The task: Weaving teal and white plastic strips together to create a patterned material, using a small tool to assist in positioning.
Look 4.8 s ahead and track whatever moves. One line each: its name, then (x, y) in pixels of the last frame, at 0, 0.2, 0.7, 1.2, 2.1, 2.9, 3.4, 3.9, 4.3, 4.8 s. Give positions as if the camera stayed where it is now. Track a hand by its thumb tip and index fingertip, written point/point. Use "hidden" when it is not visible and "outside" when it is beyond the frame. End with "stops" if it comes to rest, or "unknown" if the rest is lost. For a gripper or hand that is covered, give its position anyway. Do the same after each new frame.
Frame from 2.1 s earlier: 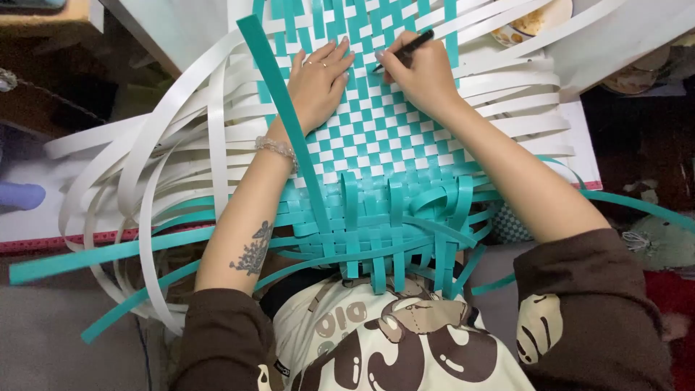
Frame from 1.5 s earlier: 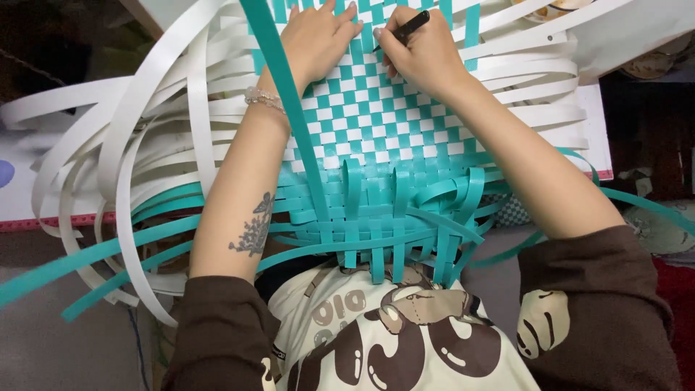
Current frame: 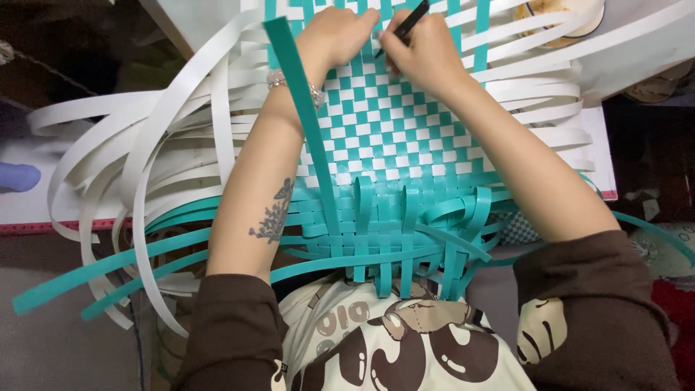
black tweezers: (403, 29) (411, 8) (412, 29) (415, 18) (399, 14) outside outside (458, 9) (493, 10) (462, 24)
left hand: (371, 13)/(346, 43) (377, 10)/(347, 43) (371, 13)/(349, 50) outside/(349, 26) outside/(348, 21) outside/(345, 10) outside (385, 83)/(375, 12) stops
right hand: (385, 31)/(386, 51) (390, 6)/(392, 26) (391, 28)/(396, 42) (393, 10)/(392, 25) (379, 13)/(381, 30) outside/(383, 13) outside/(401, 3) (460, 16)/(443, 11) (488, 10)/outside (464, 49)/(465, 53)

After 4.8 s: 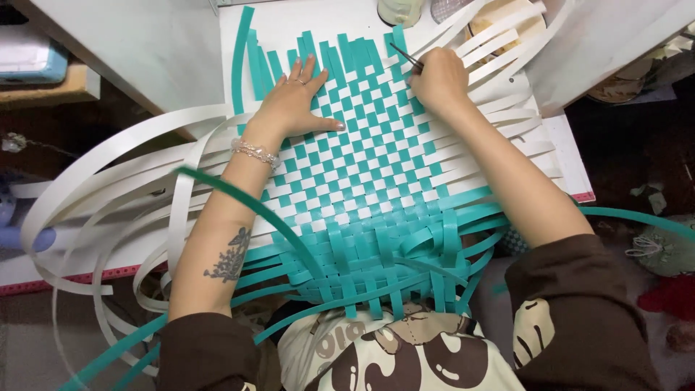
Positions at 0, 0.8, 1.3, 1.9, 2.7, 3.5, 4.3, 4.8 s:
black tweezers: (410, 60) (411, 70) (413, 71) (441, 38) (421, 50) (422, 69) (416, 56) (432, 57)
left hand: (342, 129)/(326, 70) (354, 132)/(344, 68) (375, 72)/(393, 45) (374, 57)/(398, 51) (374, 50)/(398, 52) (378, 51)/(394, 54) (381, 61)/(395, 56) (383, 61)/(396, 52)
right hand: (417, 81)/(419, 84) (403, 91)/(405, 82) (403, 92)/(407, 83) (423, 38)/(415, 55) (397, 58)/(404, 59) (399, 67)/(410, 81) (392, 38)/(389, 49) (419, 24)/(427, 66)

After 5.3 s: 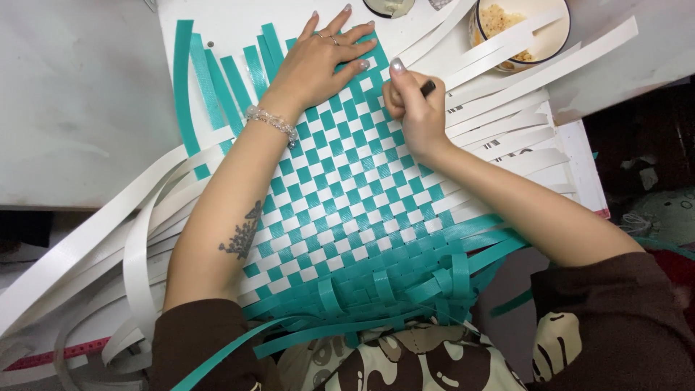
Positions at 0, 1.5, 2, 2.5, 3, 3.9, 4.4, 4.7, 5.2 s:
black tweezers: (415, 97) (420, 48) (419, 66) (389, 89) (371, 101) (402, 60) (392, 25) (378, 40) (392, 32)
left hand: (367, 62)/(376, 42) (364, 57)/(375, 41) (362, 58)/(375, 41) (363, 60)/(374, 43) (362, 57)/(374, 44) (362, 57)/(373, 43) (348, 50)/(365, 55) (344, 47)/(357, 59) (347, 49)/(374, 46)
right hand: (395, 63)/(411, 109) (407, 6)/(421, 54) (401, 27)/(412, 74) (367, 54)/(383, 99) (346, 66)/(364, 112) (385, 20)/(395, 69) outside/(387, 30) outside/(374, 48) outside/(392, 39)

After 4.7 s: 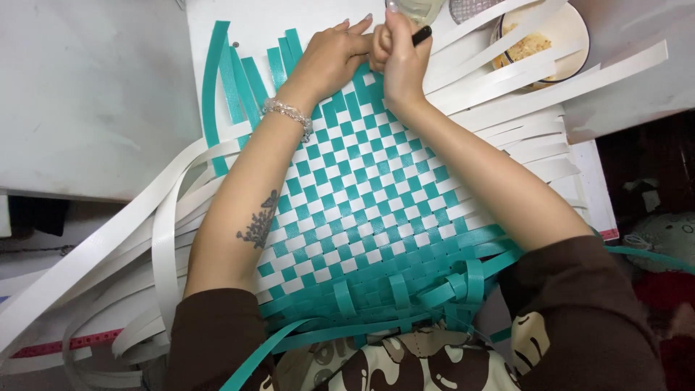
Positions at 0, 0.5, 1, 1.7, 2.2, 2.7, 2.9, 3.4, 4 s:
black tweezers: (404, 47) (419, 40) (410, 61) (408, 74) (408, 79) (369, 77) (362, 79) (353, 90) (344, 94)
left hand: (364, 51)/(376, 64) (368, 53)/(394, 52) (372, 53)/(393, 52) (371, 49)/(398, 44) (342, 71)/(357, 45) (341, 70)/(355, 59) (339, 64)/(352, 62) (334, 67)/(357, 49) (306, 58)/(300, 14)
right hand: (392, 7)/(399, 54) (404, 3)/(417, 47) (393, 25)/(401, 70) (393, 33)/(403, 80) (394, 40)/(406, 82) (351, 40)/(358, 84) (336, 45)/(351, 89) (329, 57)/(340, 101) (320, 61)/(335, 106)

